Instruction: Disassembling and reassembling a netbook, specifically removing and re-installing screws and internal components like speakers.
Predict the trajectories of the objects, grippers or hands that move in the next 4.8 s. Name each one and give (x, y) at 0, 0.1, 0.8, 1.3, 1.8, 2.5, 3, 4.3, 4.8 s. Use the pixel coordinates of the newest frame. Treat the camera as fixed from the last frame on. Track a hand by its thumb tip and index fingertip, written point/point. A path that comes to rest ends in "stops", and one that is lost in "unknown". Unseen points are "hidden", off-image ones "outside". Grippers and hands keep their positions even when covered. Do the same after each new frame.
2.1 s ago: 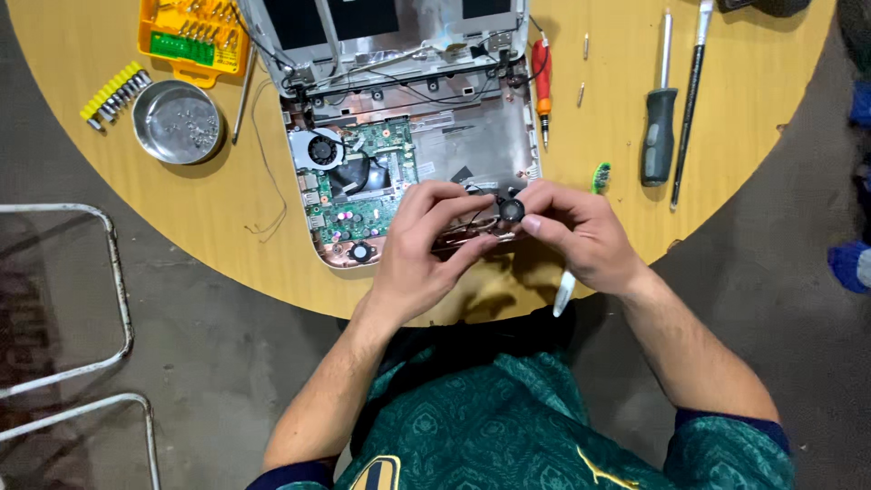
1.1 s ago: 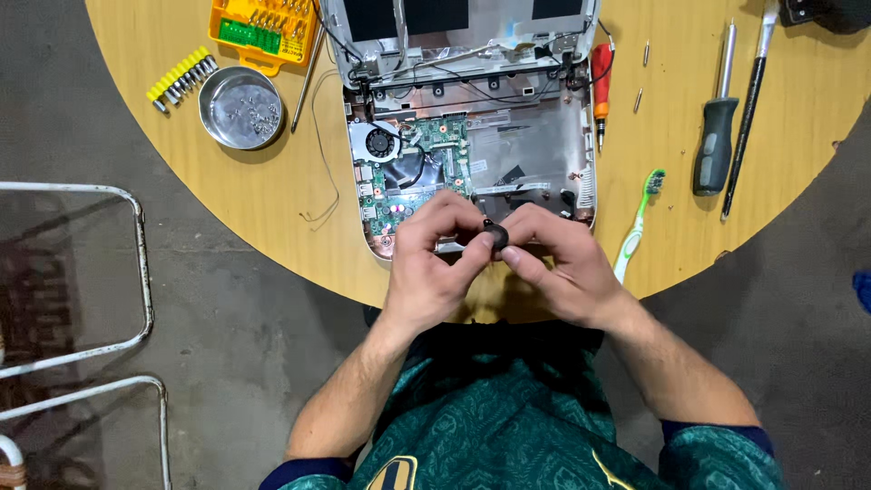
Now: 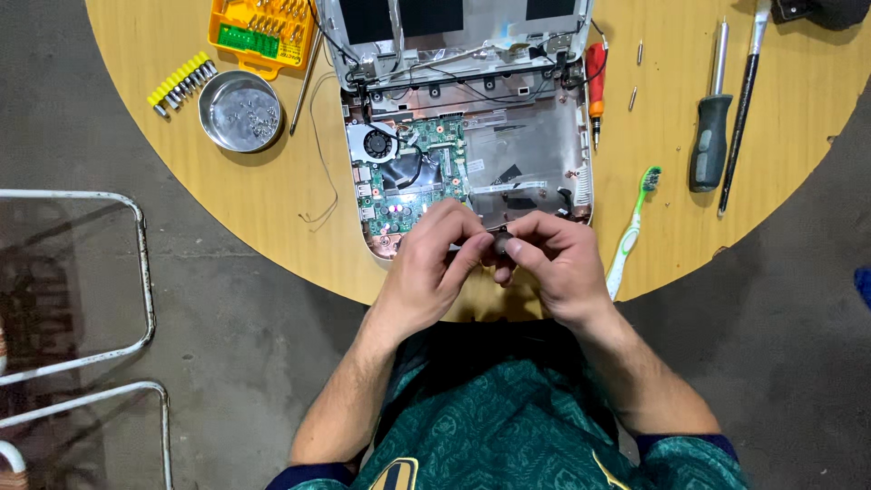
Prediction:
small round black speaker with wires: (501, 245) (503, 245) (512, 246) (511, 254) (511, 252) (516, 257) (540, 251) (563, 251) (554, 224)
left hand: (489, 234)/(485, 255) (490, 233)/(486, 254) (511, 257)/(517, 220) (522, 267)/(523, 229) (519, 261)/(522, 226) (526, 270)/(526, 232) (539, 268)/(536, 212) (564, 289)/(565, 287) (528, 285)/(531, 277)
right hand: (507, 241)/(500, 245) (505, 244)/(502, 245) (515, 236)/(507, 237) (510, 244)/(509, 253) (514, 244)/(511, 248) (521, 246)/(516, 254) (544, 243)/(536, 225) (566, 259)/(572, 241) (566, 229)/(563, 214)

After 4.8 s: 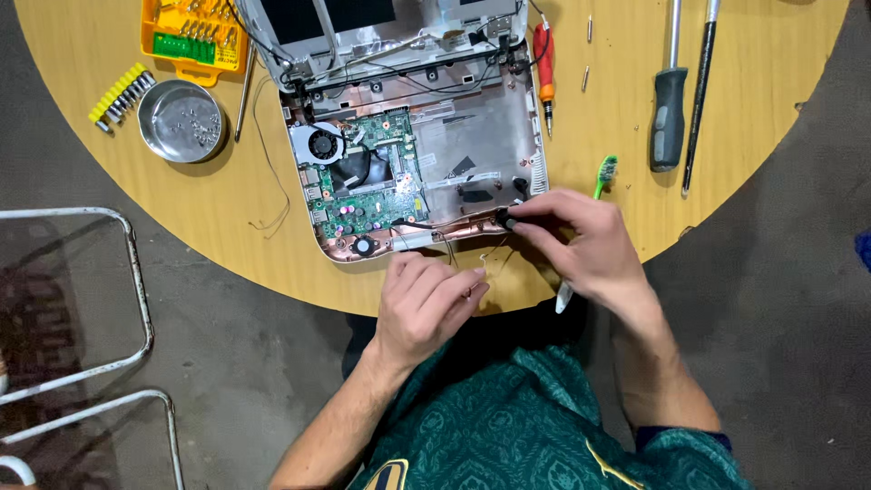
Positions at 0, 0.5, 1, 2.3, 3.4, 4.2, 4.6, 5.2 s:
small round black speaker with wires: (502, 216) (528, 230) (564, 248) (502, 238) (505, 222) (502, 237) (503, 241) (516, 223)
left hand: (480, 281)/(479, 273) (469, 271)/(474, 263) (502, 269)/(506, 262) (480, 244)/(488, 232) (498, 285)/(483, 244) (481, 194)/(497, 195) (499, 207)/(510, 202) (483, 197)/(495, 159)
right hand: (517, 221)/(511, 206) (538, 232)/(536, 213) (564, 254)/(578, 237) (515, 237)/(506, 229) (515, 227)/(510, 223) (504, 260)/(511, 253) (498, 254)/(506, 232) (515, 231)/(525, 225)

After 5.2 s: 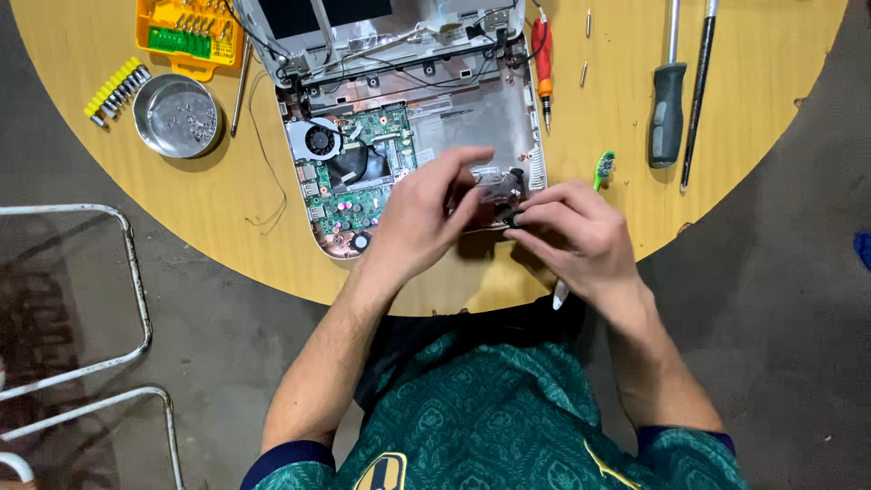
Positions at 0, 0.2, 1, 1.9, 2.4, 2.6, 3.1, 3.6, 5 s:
left hand: (478, 192)/(490, 153) (474, 195)/(486, 157) (469, 205)/(469, 213) (484, 220)/(481, 215) (486, 216)/(481, 214) (485, 218)/(484, 214) (484, 214)/(480, 215) (493, 216)/(482, 217) (461, 212)/(472, 207)
right hand: (510, 226)/(520, 220) (500, 225)/(504, 218) (508, 213)/(505, 213) (500, 244)/(501, 218) (508, 241)/(514, 215) (517, 235)/(525, 210) (503, 239)/(518, 212) (515, 232)/(521, 209) (516, 227)/(518, 206)

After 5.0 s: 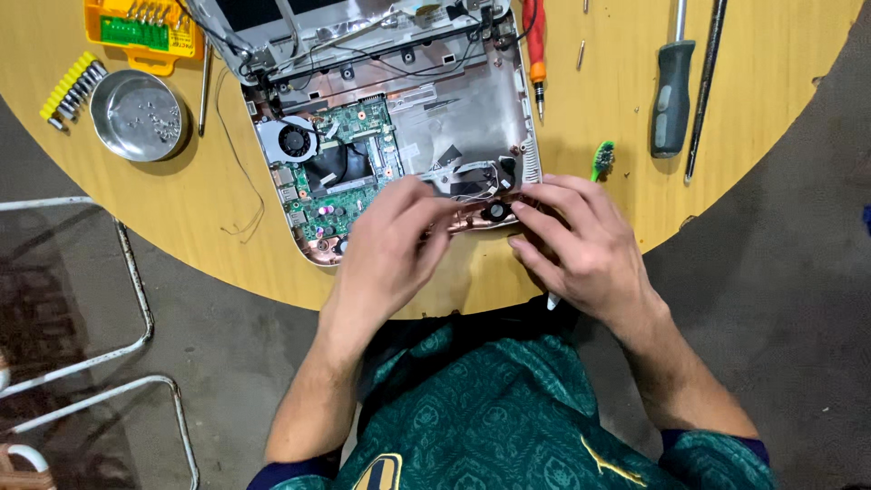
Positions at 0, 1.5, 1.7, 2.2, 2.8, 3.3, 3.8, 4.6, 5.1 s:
left hand: (449, 217)/(461, 211) (435, 209)/(446, 199) (427, 221)/(440, 214) (428, 220)/(437, 216) (430, 222)/(442, 213) (444, 236)/(474, 215) (441, 228)/(472, 211) (454, 229)/(456, 203) (454, 227)/(461, 209)
right hand: (508, 231)/(510, 208) (491, 243)/(487, 219) (489, 241)/(484, 218) (500, 203)/(504, 207) (506, 206)/(511, 212) (497, 228)/(494, 222) (497, 236)/(490, 219) (510, 221)/(508, 208) (514, 196)/(514, 190)

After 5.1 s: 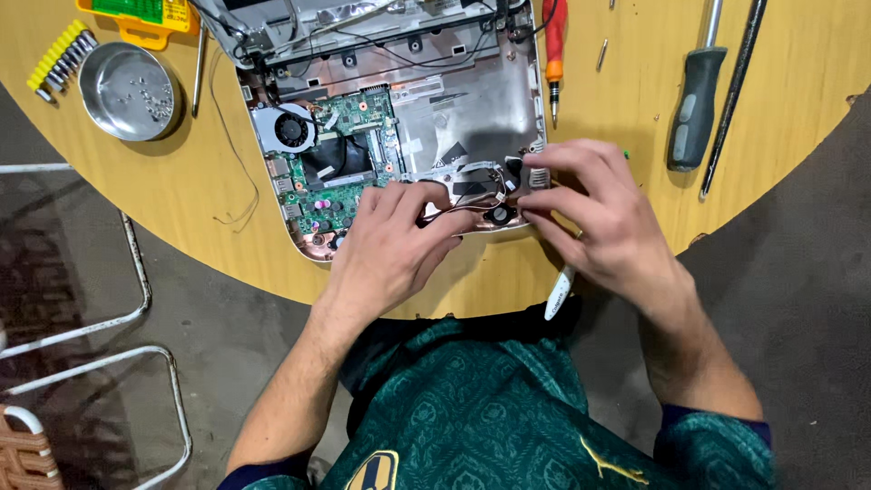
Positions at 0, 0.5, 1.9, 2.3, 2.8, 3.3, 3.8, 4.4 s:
red and orange precision screwdriver: (554, 48) (554, 48) (554, 48) (554, 48) (564, 57) (320, 79) (106, 83) (143, 88)
left hand: (459, 235)/(467, 218) (460, 233)/(465, 212) (310, 278)/(303, 261) (317, 264)/(317, 255) (290, 275)/(299, 258) (264, 262)/(275, 248) (244, 274)/(262, 259) (247, 271)/(263, 257)
right hand: (524, 207)/(524, 201) (516, 213)/(522, 204) (570, 226)/(575, 214) (585, 34)/(604, 16) (558, 63)/(570, 18) (340, 80)/(341, 62) (144, 101)/(123, 44) (174, 100)/(162, 43)

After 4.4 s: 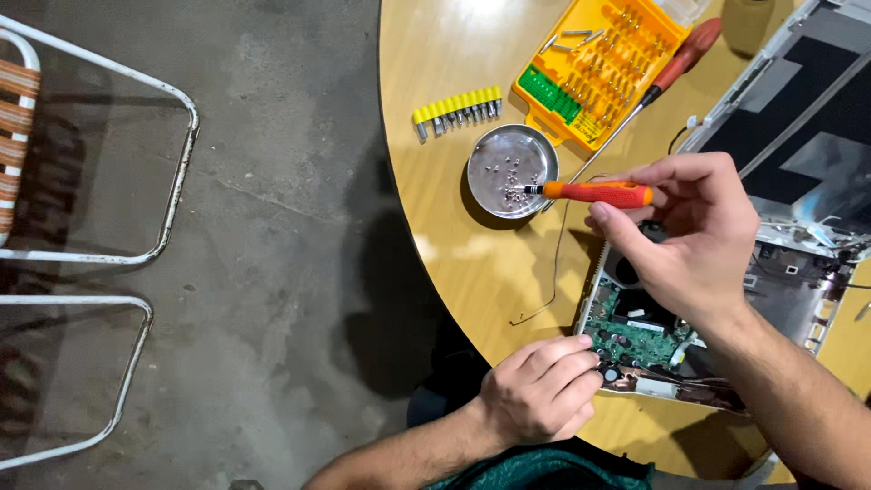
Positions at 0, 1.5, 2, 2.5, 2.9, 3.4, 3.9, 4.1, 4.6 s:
red and orange precision screwdriver: (588, 193) (847, 401) outside outside outside outside outside outside outside
tiny metal screw: hidden (730, 412) (796, 447) outside outside outside outside outside hidden
left hand: (590, 386)/(596, 373) (755, 443)/(747, 412) (824, 470)/(825, 461) outside outside outside outside outside (799, 489)/(801, 442)
right hand: (596, 209)/(649, 178) outside outside outside outside outside outside outside outside

